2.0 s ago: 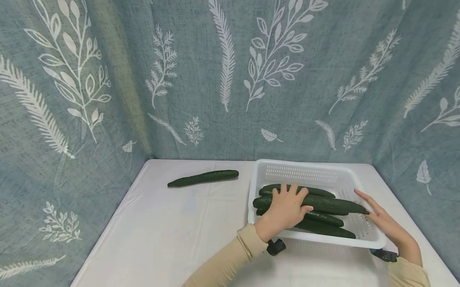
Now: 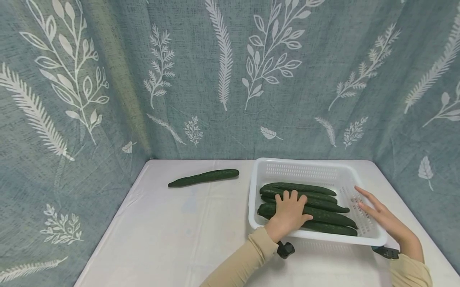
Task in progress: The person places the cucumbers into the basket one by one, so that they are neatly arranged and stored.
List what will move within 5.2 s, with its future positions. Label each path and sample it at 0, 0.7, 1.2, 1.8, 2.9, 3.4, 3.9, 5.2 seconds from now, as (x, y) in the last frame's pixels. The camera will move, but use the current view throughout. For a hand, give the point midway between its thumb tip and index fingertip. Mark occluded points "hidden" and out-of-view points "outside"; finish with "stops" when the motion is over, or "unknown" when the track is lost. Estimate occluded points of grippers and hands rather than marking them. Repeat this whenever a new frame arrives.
long dark green cucumber: (204, 177) (204, 177) (204, 177) (204, 177) (203, 177) (203, 180) (203, 181) (223, 171)
left hand: (298, 207) (283, 199) (256, 185) (224, 177) (208, 173) (207, 173) (207, 174) (228, 164)

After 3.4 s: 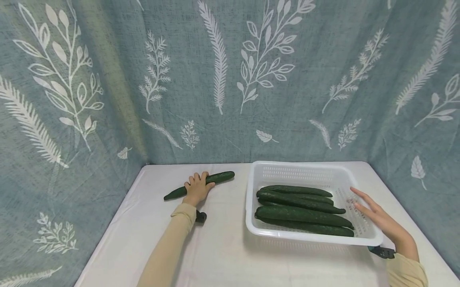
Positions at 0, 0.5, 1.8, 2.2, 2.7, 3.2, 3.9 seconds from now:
long dark green cucumber: (200, 183) (200, 185) (219, 174) (237, 174) (263, 176) (292, 186) (299, 193)
left hand: (204, 176) (204, 177) (225, 168) (243, 169) (267, 171) (294, 181) (303, 188)

